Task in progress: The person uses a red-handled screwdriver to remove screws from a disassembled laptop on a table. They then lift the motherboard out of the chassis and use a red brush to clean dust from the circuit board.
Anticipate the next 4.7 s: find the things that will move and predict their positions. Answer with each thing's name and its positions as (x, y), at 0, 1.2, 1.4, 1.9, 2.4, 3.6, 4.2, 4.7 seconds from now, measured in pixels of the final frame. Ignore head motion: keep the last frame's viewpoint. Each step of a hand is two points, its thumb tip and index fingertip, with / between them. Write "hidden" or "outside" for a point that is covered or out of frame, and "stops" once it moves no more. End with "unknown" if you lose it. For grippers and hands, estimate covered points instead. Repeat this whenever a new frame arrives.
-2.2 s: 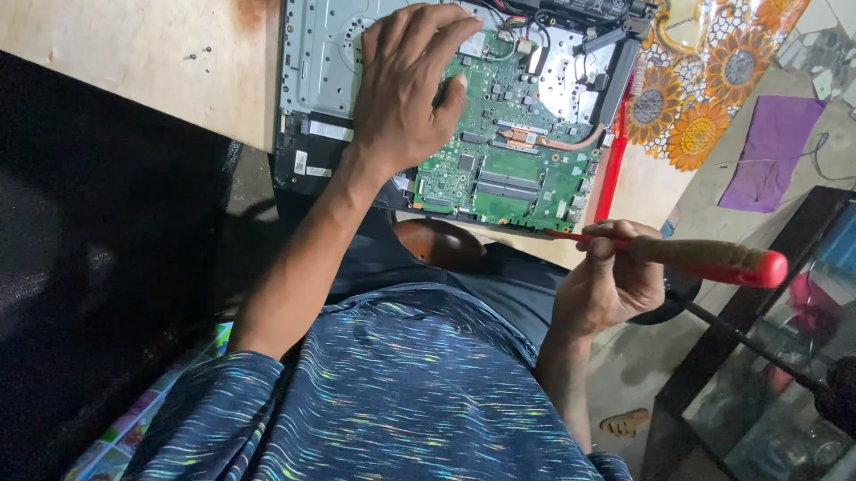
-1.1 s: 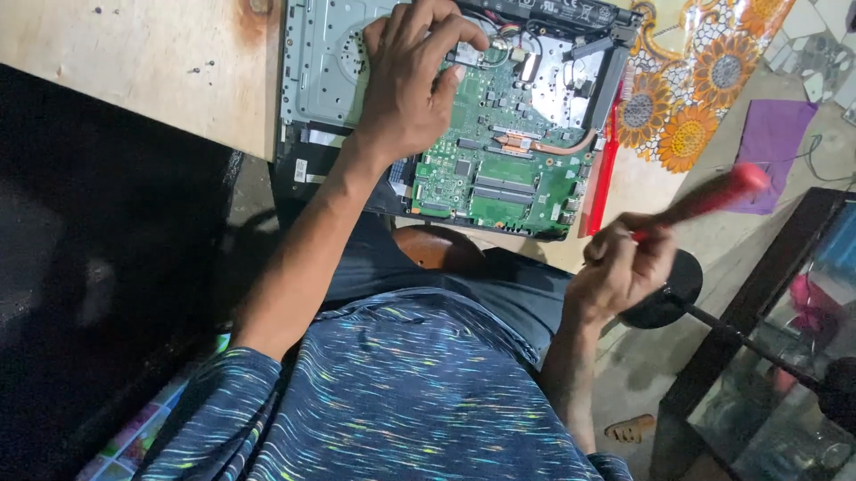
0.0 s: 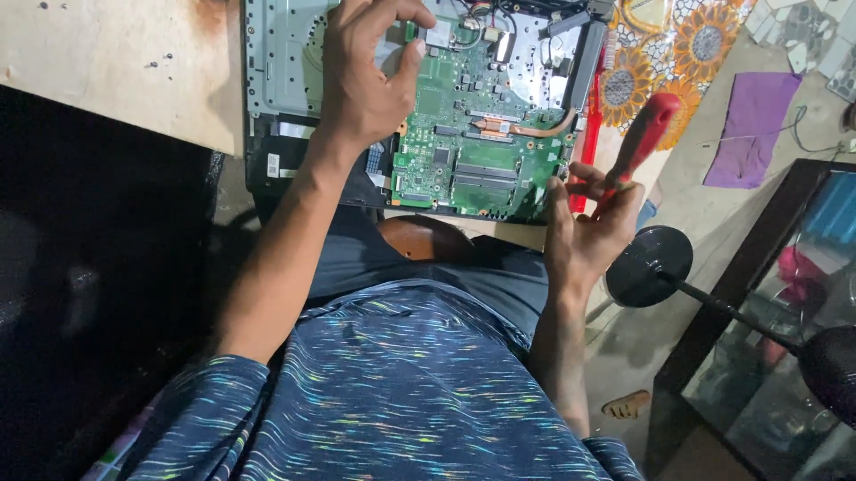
red-handled screwdriver: (629, 160) (630, 154) (637, 156) (621, 153) (610, 154) (602, 92) (459, 12) outside
green laptop motherboard: (476, 130) (468, 132) (472, 131) (472, 131) (474, 131) (475, 131) (454, 137) (452, 136)
left hand: (418, 39)/(425, 28) (417, 53)/(424, 28) (426, 54)/(431, 24) (436, 63)/(441, 26) (410, 73)/(437, 10) (429, 57)/(434, 12) (429, 53)/(407, 33) (424, 53)/(406, 38)
right hand: (558, 176)/(593, 187) (557, 176)/(591, 188) (566, 171)/(598, 186) (564, 170)/(589, 190) (567, 171)/(586, 184) (535, 119)/(564, 118) (468, 51)/(482, 32) (493, 25)/(480, 21)

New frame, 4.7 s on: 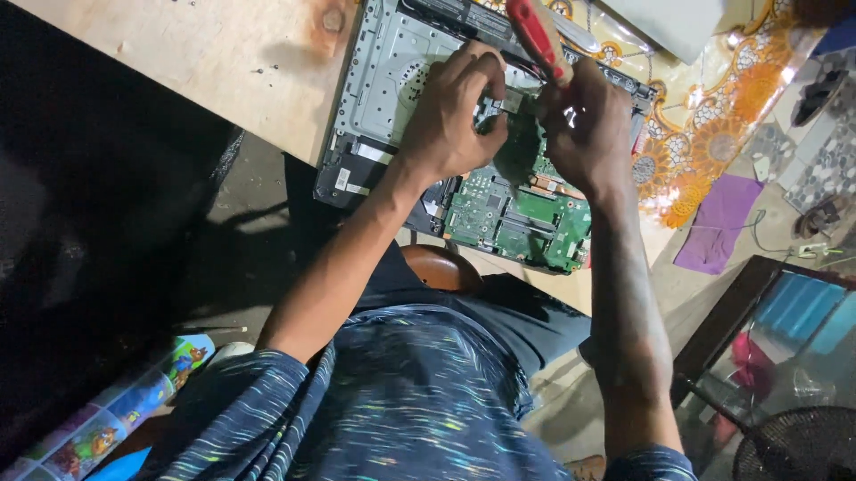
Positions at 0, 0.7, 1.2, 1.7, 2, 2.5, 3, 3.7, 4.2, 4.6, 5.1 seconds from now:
red-handled screwdriver: (551, 60) (573, 55) (555, 48) (603, 54) (576, 53) (601, 55) (625, 65) (627, 72) (613, 52) (590, 59) (605, 57)
left hand: (502, 112)/(494, 99) (509, 129)/(505, 108) (507, 129)/(503, 107) (501, 124)/(507, 112) (500, 123)/(507, 113) (496, 122)/(503, 118) (489, 120)/(499, 121) stops
right hand: (563, 102)/(555, 97) (556, 95)/(582, 83) (569, 77)/(565, 84) (587, 86)/(601, 92) (566, 96)/(583, 85) (565, 100)/(583, 86) (566, 98)/(584, 102) (562, 98)/(585, 109) (576, 102)/(579, 99) (576, 101)/(565, 97) (559, 98)/(573, 107)

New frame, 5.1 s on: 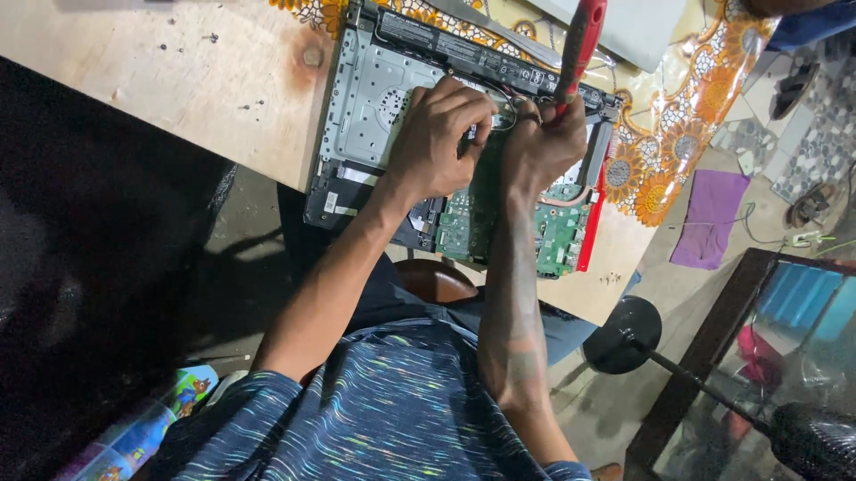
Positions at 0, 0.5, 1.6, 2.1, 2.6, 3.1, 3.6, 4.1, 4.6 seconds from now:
red-handled screwdriver: (571, 71) (586, 73) (615, 71) (606, 72) (610, 68) (614, 101) (616, 107) (624, 110) (625, 110)
green laptop motherboard: (495, 195) (502, 194) (510, 192) (511, 192) (513, 198) (512, 206) (514, 210) (528, 212) (515, 209)
left hand: (469, 137)/(476, 139) (476, 136)/(481, 137) (470, 203)/(441, 185) (488, 211)/(461, 147) (484, 212)/(455, 149) (472, 224)/(447, 161) (468, 221)/(457, 165) (486, 218)/(479, 162) (468, 213)/(463, 164)
right hand: (533, 110)/(545, 118) (536, 107)/(551, 113) (536, 105)/(569, 107) (539, 106)/(560, 108) (544, 87)/(570, 106) (563, 138)/(576, 140) (558, 150)/(583, 142) (574, 162)/(583, 147) (571, 160)/(579, 141)

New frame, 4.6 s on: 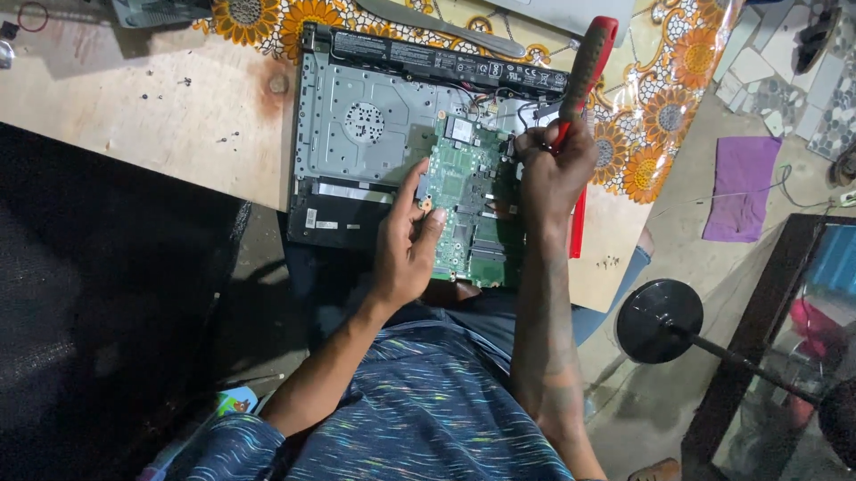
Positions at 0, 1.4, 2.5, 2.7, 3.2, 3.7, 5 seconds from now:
red-handled screwdriver: (578, 91) (564, 89) (549, 93) (559, 87) (498, 101) (512, 98) (622, 48)
left hand: (434, 214)/(423, 167) (423, 202)/(409, 146) (424, 202)/(412, 147) (426, 201)/(414, 142) (421, 207)/(410, 156) stops
right hand: (535, 149)/(536, 128) (507, 140)/(526, 132) (513, 139)/(531, 136) (509, 138)/(532, 128) (493, 147)/(511, 137) (517, 131)/(517, 129) (559, 88)/(572, 66)

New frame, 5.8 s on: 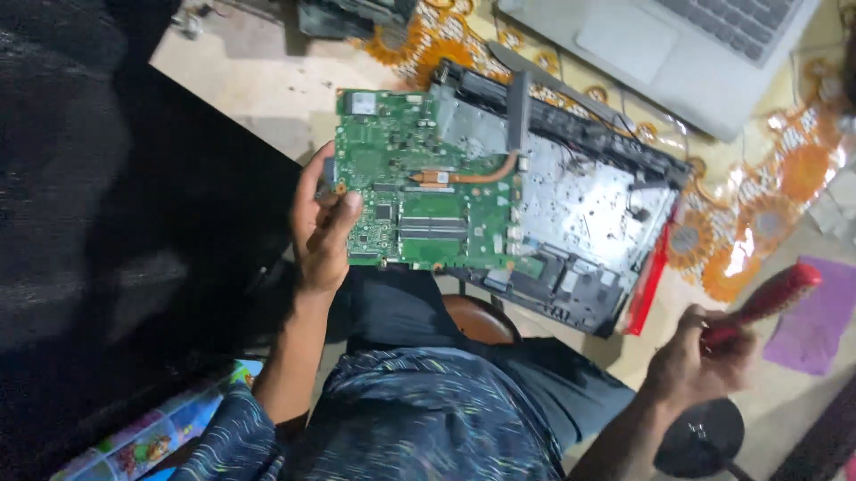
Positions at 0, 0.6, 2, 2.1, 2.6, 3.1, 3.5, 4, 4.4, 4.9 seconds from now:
red-handled screwdriver: (752, 311) (692, 295) (735, 193) (730, 197) stops
green laptop motherboard: (421, 180) outside (328, 120) (344, 132) (437, 166) (470, 195) (464, 210) (455, 225) (465, 204) (449, 178)
red toothbrush: (650, 278) (650, 278) (650, 278) (650, 278) (653, 267) (574, 280) (606, 280) (653, 311) (612, 284) (508, 326)
left hand: (354, 195)/(334, 147) outside (313, 197)/(306, 134) (341, 215)/(323, 141) (390, 223)/(378, 184) (422, 241)/(417, 209) (414, 255)/(410, 229) (401, 252)/(400, 221) (401, 305)/(409, 215) (432, 262)/(418, 235)
right hand: (701, 309)/(712, 321) (679, 302)/(681, 309) (725, 233)/(746, 231) (683, 254)/(704, 249) (649, 301)/(659, 285) (591, 324)/(577, 307) (613, 317)/(602, 298) (622, 323)/(661, 297) (545, 304)/(547, 302) (533, 361)/(523, 335)

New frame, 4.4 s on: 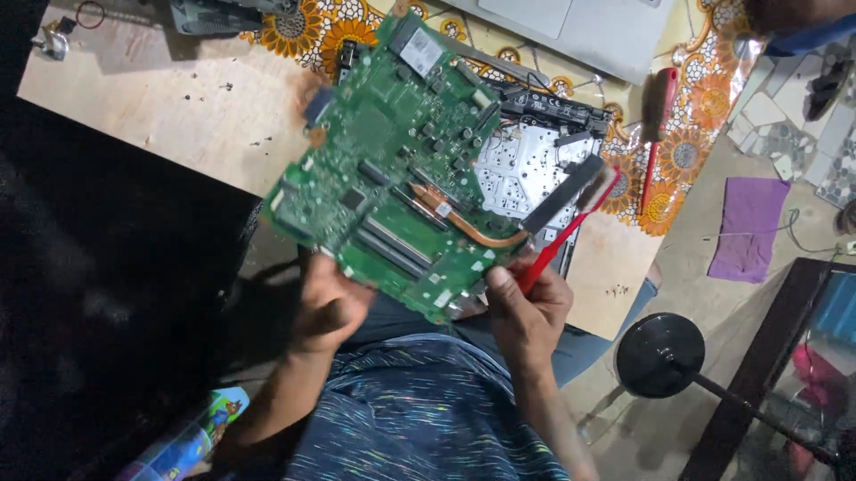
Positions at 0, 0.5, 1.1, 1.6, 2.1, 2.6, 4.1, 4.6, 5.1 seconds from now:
green laptop motherboard: (401, 184) (389, 159) (383, 173) (376, 178) (375, 180) (339, 161) (294, 219) (289, 213) (278, 171)
red toothbrush: (558, 240) (471, 300) (585, 248) (595, 244) (583, 252) (543, 255) (414, 308) (391, 317) (556, 281)
left hand: (352, 298)/(345, 205) (387, 248)/(368, 223) (383, 233)/(369, 205) (376, 236)/(366, 207) (370, 226)/(366, 202) (353, 223)/(342, 192) (322, 203)/(327, 152) (317, 198)/(329, 155) (361, 206)/(315, 161)
right hand: (497, 271)/(500, 269) (498, 328)/(484, 305) (574, 278)/(573, 257) (577, 262)/(588, 248) (568, 270)/(584, 245) (527, 279)/(537, 242) (424, 340)/(422, 316) (409, 348)/(399, 331) (451, 327)/(500, 265)

